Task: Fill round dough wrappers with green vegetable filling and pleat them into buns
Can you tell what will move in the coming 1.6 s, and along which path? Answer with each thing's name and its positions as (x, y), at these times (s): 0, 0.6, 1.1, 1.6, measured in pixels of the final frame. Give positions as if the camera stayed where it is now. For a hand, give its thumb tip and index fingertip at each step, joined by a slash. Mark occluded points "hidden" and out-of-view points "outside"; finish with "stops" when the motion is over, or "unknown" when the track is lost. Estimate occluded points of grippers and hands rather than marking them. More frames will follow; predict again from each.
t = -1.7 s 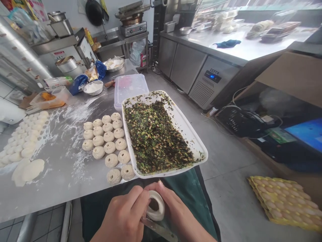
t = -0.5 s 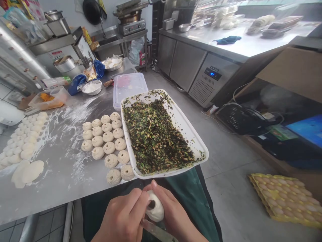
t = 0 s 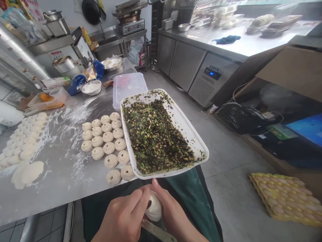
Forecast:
metal filling spatula: (158, 231) (152, 234) (145, 235) hidden
left hand: (139, 205)/(153, 190) (139, 208)/(151, 194) (136, 210)/(147, 199) (136, 214)/(146, 203)
right hand: (153, 179)/(143, 201) (151, 179)/(140, 199) (150, 177)/(140, 198) (146, 180)/(137, 198)

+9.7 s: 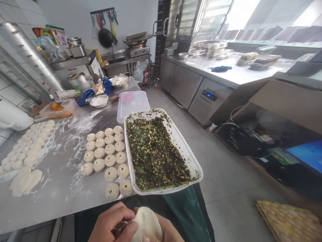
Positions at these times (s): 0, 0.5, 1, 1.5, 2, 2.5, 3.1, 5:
metal filling spatula: hidden (147, 163) (154, 168) (161, 175) (175, 157) (170, 162) (167, 165) hidden
round dough wrapper: hidden hidden (251, 213) (250, 199) (188, 158) (194, 166) (244, 182) (191, 163)

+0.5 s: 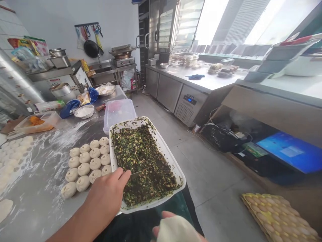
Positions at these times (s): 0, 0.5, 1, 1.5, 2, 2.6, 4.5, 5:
metal filling spatula: (132, 174) (138, 180) (146, 185) (156, 165) (152, 172) (152, 174) hidden hidden
round dough wrapper: hidden (227, 212) (223, 199) (166, 166) (173, 174) (217, 183) (170, 171) (167, 171)
left hand: (116, 182)/(129, 173) (140, 181)/(141, 186) (145, 184)/(148, 185) (141, 172)/(154, 166) (130, 178)/(148, 170) (145, 181)/(148, 187) unknown

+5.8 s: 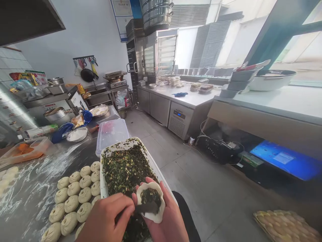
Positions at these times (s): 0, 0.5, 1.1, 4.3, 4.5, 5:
metal filling spatula: (142, 208) (132, 197) (142, 202) outside outside outside
round dough wrapper: (150, 202) (164, 200) (201, 209) outside outside outside
left hand: (128, 206)/(132, 214) (122, 197)/(128, 202) (134, 217)/(136, 227) outside outside outside
right hand: (159, 179)/(149, 178) (166, 184)/(159, 177) (200, 201)/(194, 184) outside outside outside

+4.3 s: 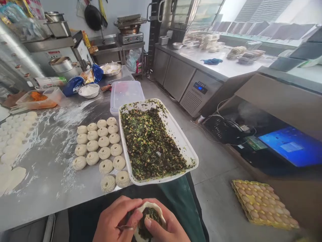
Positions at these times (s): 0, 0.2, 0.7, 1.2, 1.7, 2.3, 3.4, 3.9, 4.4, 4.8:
metal filling spatula: (126, 228) (133, 236) (142, 235) (142, 237) (142, 239) (145, 239) hidden (150, 227) (155, 231) (152, 238)
round dough wrapper: (150, 222) (147, 221) (147, 224) (148, 219) (150, 222) (149, 219) (150, 215) (152, 211) (153, 212) (153, 214)
left hand: (138, 212)/(143, 207) (137, 211)/(144, 206) (136, 211)/(145, 205) (136, 215)/(146, 208) (136, 211)/(143, 212) (139, 216)/(146, 214) (140, 213)/(148, 206) (140, 206)/(147, 198) (140, 213)/(150, 203) (143, 215)/(150, 210)
right hand: (147, 216)/(141, 207) (143, 215)/(136, 210) (140, 211)/(137, 215) (140, 222)/(138, 218) (142, 209)/(140, 209) (143, 216)/(141, 217) (142, 208)/(144, 215) (150, 206)/(140, 198) (147, 204)/(142, 208) (146, 209)/(143, 213)

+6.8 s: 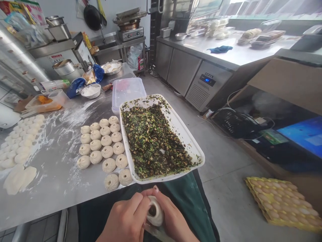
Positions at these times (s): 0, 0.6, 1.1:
left hand: (145, 211)/(153, 207) (142, 210)/(153, 200) (142, 210)/(153, 198)

